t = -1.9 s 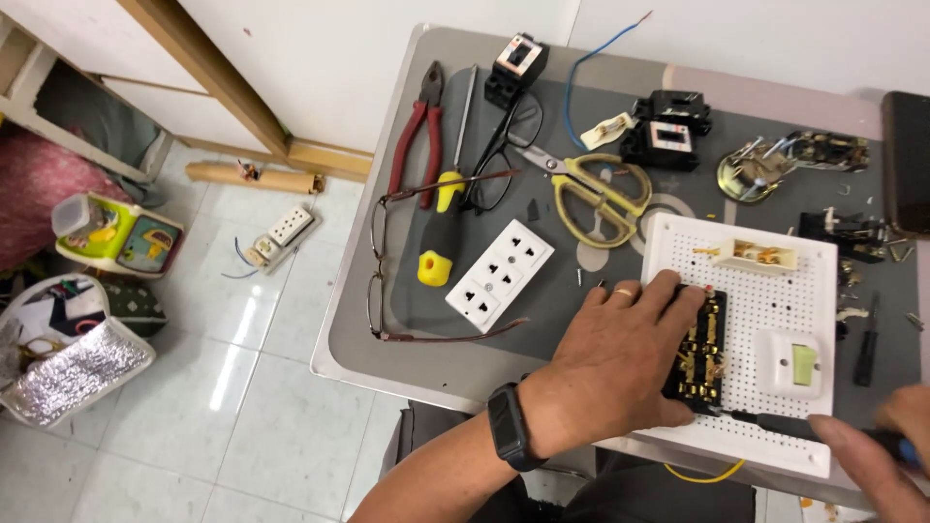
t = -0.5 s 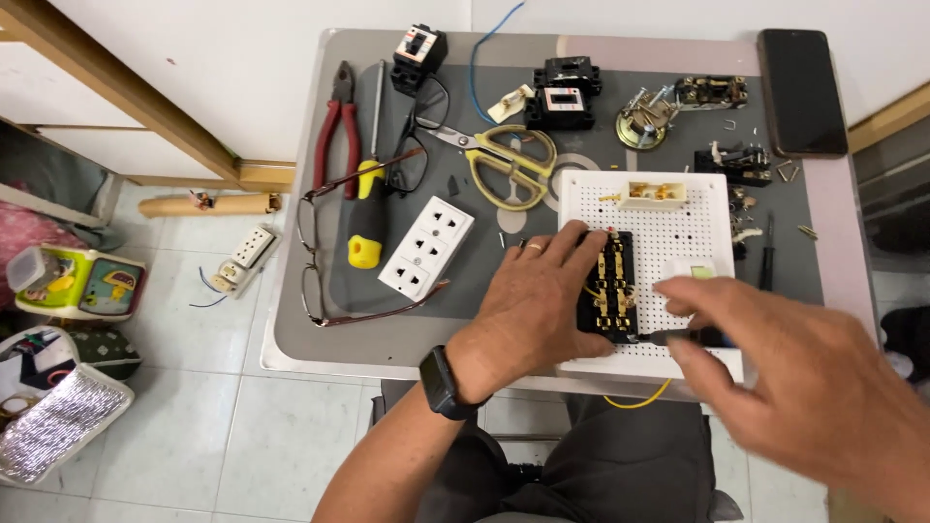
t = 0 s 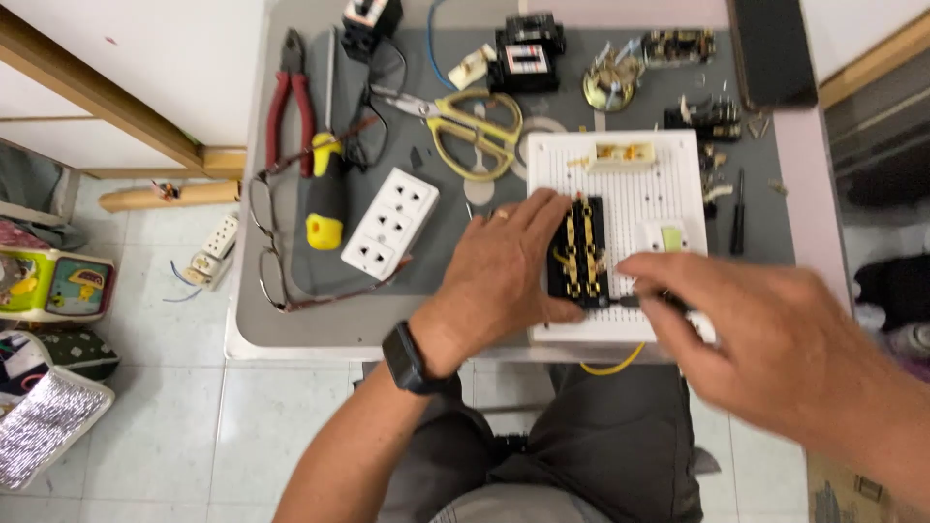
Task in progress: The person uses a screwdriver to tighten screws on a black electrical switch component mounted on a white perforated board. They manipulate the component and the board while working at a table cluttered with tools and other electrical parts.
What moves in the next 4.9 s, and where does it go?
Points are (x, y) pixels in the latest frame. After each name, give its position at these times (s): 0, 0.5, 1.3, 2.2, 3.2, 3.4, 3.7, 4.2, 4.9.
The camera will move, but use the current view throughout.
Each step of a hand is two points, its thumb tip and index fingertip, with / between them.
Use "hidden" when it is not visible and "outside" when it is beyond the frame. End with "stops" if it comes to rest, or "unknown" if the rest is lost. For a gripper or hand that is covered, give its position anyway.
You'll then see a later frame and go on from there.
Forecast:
black screwdriver with blue cap: (657, 299) (677, 295) (690, 283) hidden (712, 296) (718, 300) (704, 319) (679, 291) (680, 281)
white perforated board: (618, 237) (623, 235) (633, 239) (659, 252) (655, 253) (652, 254) (653, 254) (645, 254) (630, 254)
black switch component with brass contacts: (578, 253) (582, 248) (584, 247) (598, 278) (601, 266) (600, 260) (603, 257) (595, 259) (593, 255)
left hand: (579, 319)/(571, 192) (578, 317)/(577, 191) (578, 311)/(581, 187) (587, 328)/(613, 219) (574, 321)/(614, 201) (572, 319)/(611, 192) (567, 315)/(615, 191) (562, 309)/(612, 191) (560, 311)/(599, 181)
right hand: (651, 300)/(637, 263) (654, 291)/(655, 262) (661, 271)/(652, 237) (669, 285)/(649, 247) (694, 299)/(675, 253) (682, 307)/(678, 258) (704, 320)/(658, 277) (665, 296)/(642, 263) (671, 284)/(670, 226)

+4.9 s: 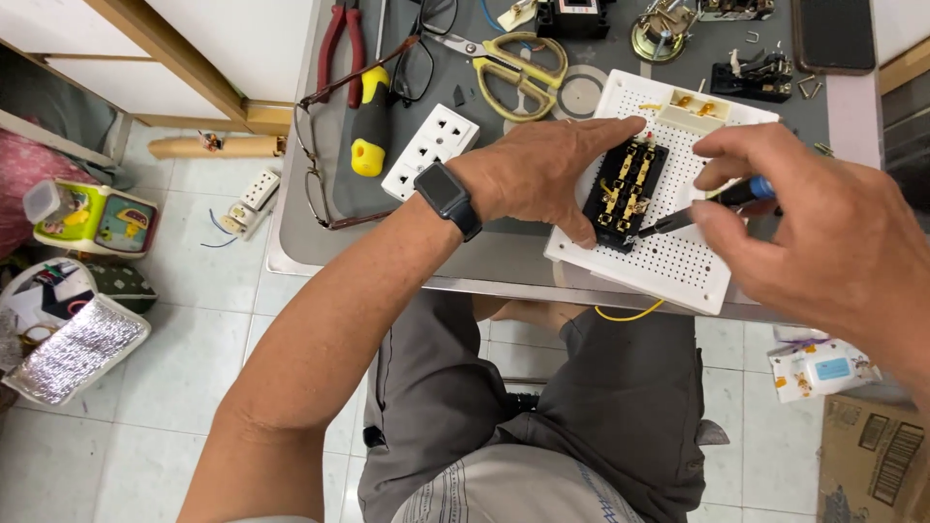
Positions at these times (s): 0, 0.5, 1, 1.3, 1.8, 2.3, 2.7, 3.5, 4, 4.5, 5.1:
black screwdriver with blue cap: (712, 208) (698, 220) (693, 221) (700, 212) (903, 242) (807, 134) (779, 115) (724, 238) (683, 223) stops
white perforated board: (663, 193) (663, 192) (664, 191) (664, 192) (673, 193) (678, 204) (682, 193) (675, 195) stops
black switch component with brass contacts: (625, 193) (625, 195) (623, 192) (622, 192) (628, 193) (621, 213) (629, 210) stops
small silver screw: hidden hidden hidden hidden hidden hidden hidden hidden hidden (521, 198) (578, 174)
left hand: (586, 248)/(638, 119) (584, 248)/(636, 118) (586, 248)/(634, 121) (589, 249)/(636, 119) (603, 247)/(652, 119) (604, 276)/(661, 142) (621, 269)/(652, 144) (615, 271)/(651, 136) (618, 271)/(648, 140) (492, 120)/(497, 142) (560, 195)/(575, 191)
right hand: (703, 210)/(707, 153) (699, 214)/(685, 169) (686, 218)/(672, 183) (668, 199)/(704, 190) (908, 264)/outside (851, 158)/(860, 120) (849, 129)/(832, 97) (677, 245)/(693, 180) (648, 229)/(646, 178) stops

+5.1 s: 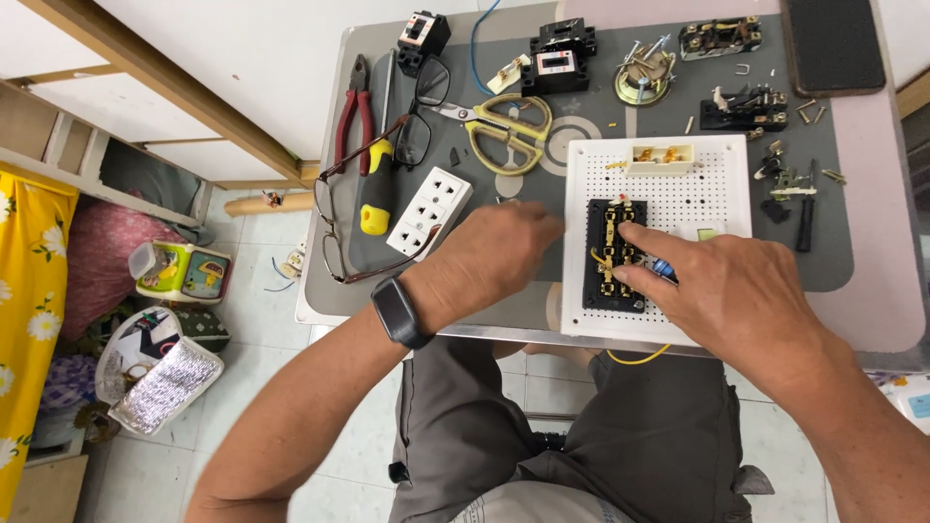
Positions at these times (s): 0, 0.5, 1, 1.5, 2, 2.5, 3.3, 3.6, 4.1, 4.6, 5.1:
black screwdriver with blue cap: (661, 267) (665, 268) (666, 264) (671, 270) (735, 206) (673, 173) (632, 173) (629, 170) (616, 177) (641, 168) (606, 180)
small silver screw: (558, 225) (606, 201) (599, 203) (598, 202) (597, 201) (595, 201) (586, 205) (584, 213) (584, 212) (587, 210) (580, 215)
left hand: (541, 246)/(556, 241) (599, 196)/(601, 143) (597, 209)/(603, 180) (617, 285)/(594, 188) (615, 286)/(595, 193) (614, 286)/(591, 192) (615, 287)/(591, 192) stops
right hand: (626, 274)/(630, 227) (630, 274)/(633, 225) (628, 272)/(632, 225) (645, 272)/(627, 227) (732, 113)/(746, 182) (682, 106)/(699, 143) (622, 156)/(624, 138) (624, 151)/(626, 142) (592, 153)/(613, 142) (629, 152)/(639, 119) (613, 167)/(594, 135)

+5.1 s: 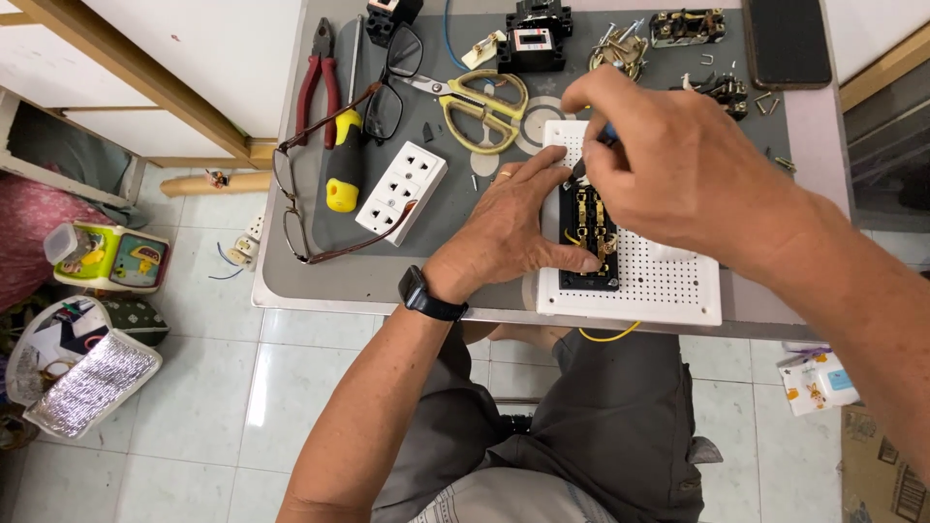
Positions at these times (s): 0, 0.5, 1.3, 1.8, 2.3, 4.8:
black screwdriver with blue cap: (593, 151) (607, 147) (613, 140) (613, 141) (616, 142) hidden
left hand: (598, 268)/(571, 167) (596, 267)/(574, 171) (597, 266)/(575, 172) (597, 268)/(575, 174) (597, 268)/(575, 172) (575, 180)/(577, 190)
right hand: (600, 137)/(582, 104) (615, 125)/(610, 102) (614, 117)/(611, 102) (591, 124)/(606, 101) (624, 128)/(617, 103) (805, 459)/(768, 394)

